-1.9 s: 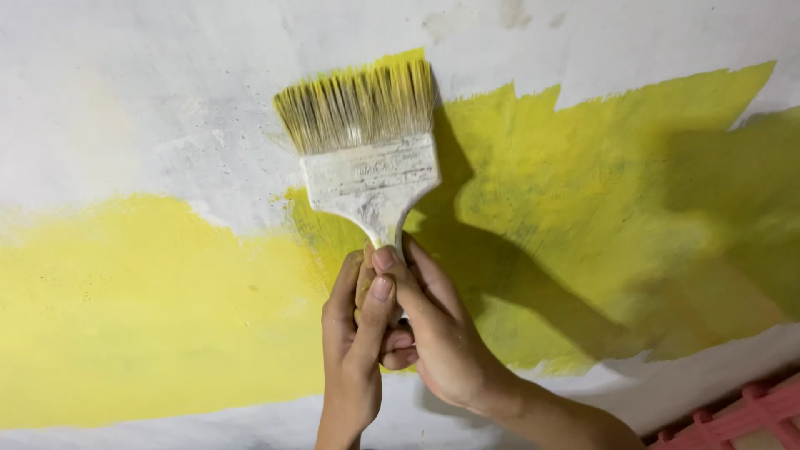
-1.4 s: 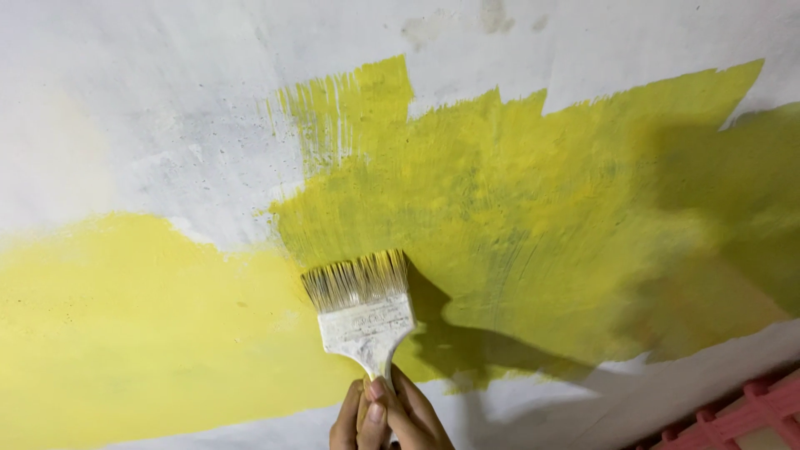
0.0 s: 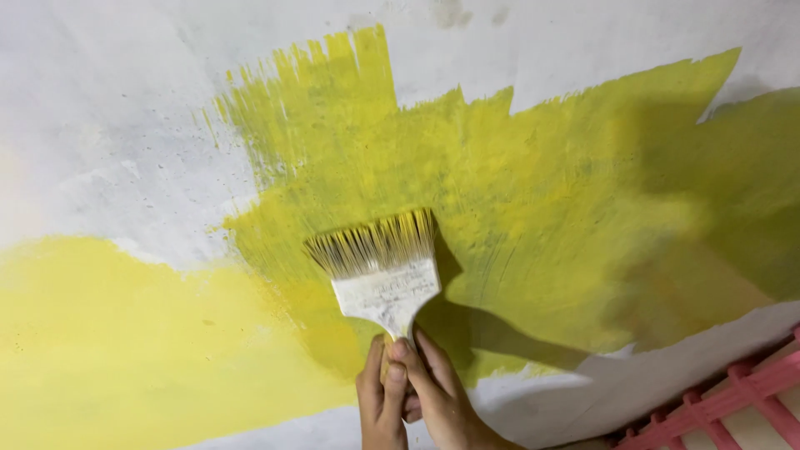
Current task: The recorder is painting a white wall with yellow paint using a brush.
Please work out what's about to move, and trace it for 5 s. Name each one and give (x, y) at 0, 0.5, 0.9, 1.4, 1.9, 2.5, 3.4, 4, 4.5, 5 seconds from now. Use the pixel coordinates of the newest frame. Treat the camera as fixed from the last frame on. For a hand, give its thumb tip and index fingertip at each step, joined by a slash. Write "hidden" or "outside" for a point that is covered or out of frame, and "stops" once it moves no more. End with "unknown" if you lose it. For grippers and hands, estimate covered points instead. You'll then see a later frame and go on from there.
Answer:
wide white paintbrush: (386, 290) (415, 375) (429, 383) (430, 415) (442, 421) (467, 381) (542, 335) (524, 410) (531, 388) (545, 373)
left hand: (396, 364)/(402, 339) (411, 409)/(426, 385) (427, 438)/(439, 417) outside/(439, 440) outside/(450, 443) (492, 431)/(501, 441) (555, 380)/(561, 392) (531, 442)/(541, 438) (539, 418)/(551, 442) (555, 408)/(562, 411)
right hand: (403, 344)/(382, 329) (420, 399)/(414, 379) (436, 424)/(418, 417) (434, 443)/(423, 445) (451, 439)/(446, 426) (500, 420)/(478, 439) (561, 376)/(543, 389) (539, 434)/outside (547, 418)/(527, 437) (565, 419)/(548, 427)

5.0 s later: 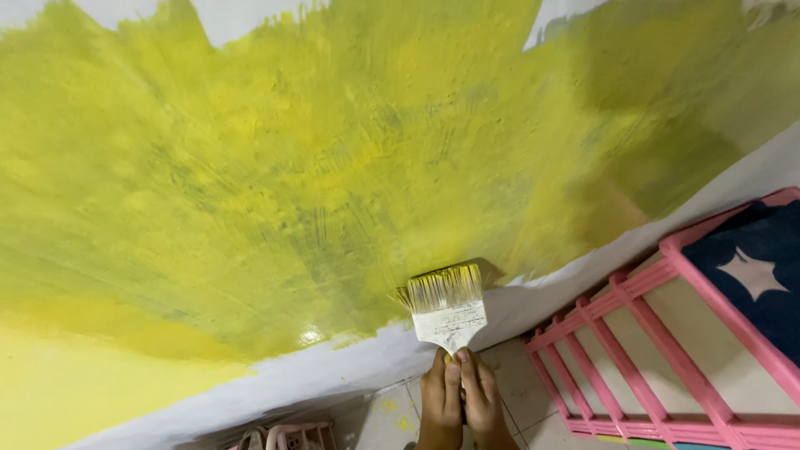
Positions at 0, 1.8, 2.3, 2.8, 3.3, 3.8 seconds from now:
wide white paintbrush: (449, 321) hidden hidden (539, 290) (540, 313) (564, 301)

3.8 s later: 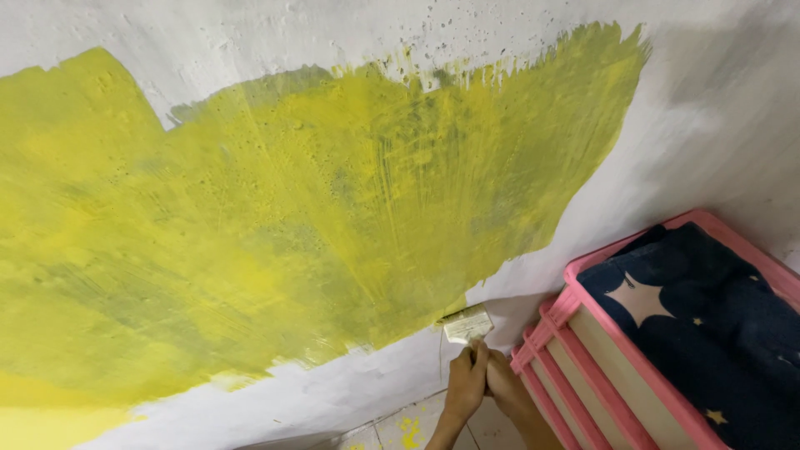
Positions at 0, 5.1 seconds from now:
wide white paintbrush: (468, 328) (578, 266)
left hand: (483, 343)/(482, 359) (620, 297)/(602, 302)
right hand: (479, 345)/(470, 366) (598, 316)/(573, 325)

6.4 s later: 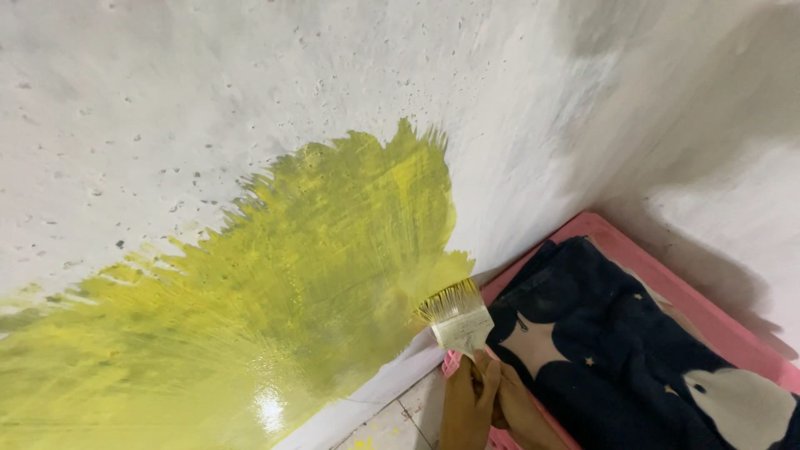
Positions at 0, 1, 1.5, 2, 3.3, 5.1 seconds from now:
wide white paintbrush: (462, 330) (484, 274) (464, 295) (469, 311) (475, 284) hidden
left hand: (495, 364)/(484, 358) (542, 346)/(512, 296) (487, 328)/(490, 322) (515, 356)/(500, 332) (525, 340)/(506, 318) unknown
right hand: (487, 353)/(480, 377) (510, 320)/(490, 309) unknown

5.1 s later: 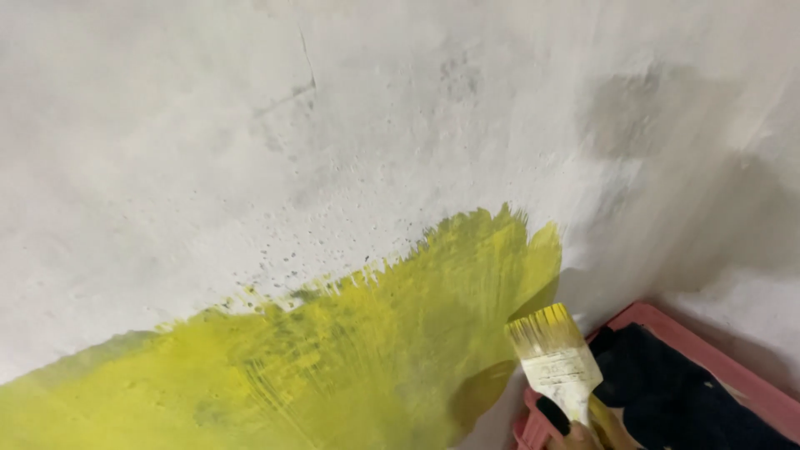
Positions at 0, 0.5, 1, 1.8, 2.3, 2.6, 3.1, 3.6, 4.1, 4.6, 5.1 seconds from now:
wide white paintbrush: hidden (545, 243) (431, 348) (386, 326) (401, 333) (289, 308) (328, 350) (352, 349) (256, 297) (301, 369) (180, 280)

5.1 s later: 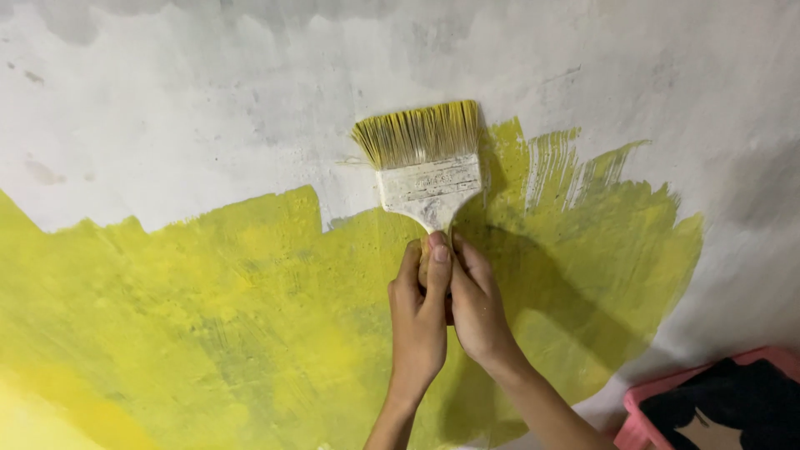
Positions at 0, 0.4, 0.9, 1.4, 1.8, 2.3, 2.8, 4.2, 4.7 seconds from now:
wide white paintbrush: (429, 183) (422, 258) (392, 178) (380, 264) (354, 195) (350, 249) (354, 305) (246, 162) (297, 288)
left hand: (442, 248)/(450, 272) (430, 313)/(438, 326) (401, 244)/(416, 269) (387, 323)/(404, 348) (361, 260)/(386, 278) (360, 307)/(383, 322) (361, 359)/(382, 377) (263, 241)/(299, 261) (296, 347)/(325, 358)
right hand: (443, 241)/(432, 265) (431, 312)/(423, 331) (407, 236)/(398, 262) (391, 317)/(381, 337) (375, 251)/(360, 268) (367, 304)/(355, 318) (370, 355)/(356, 371) (275, 229)/(272, 256) (310, 344)/(300, 357)

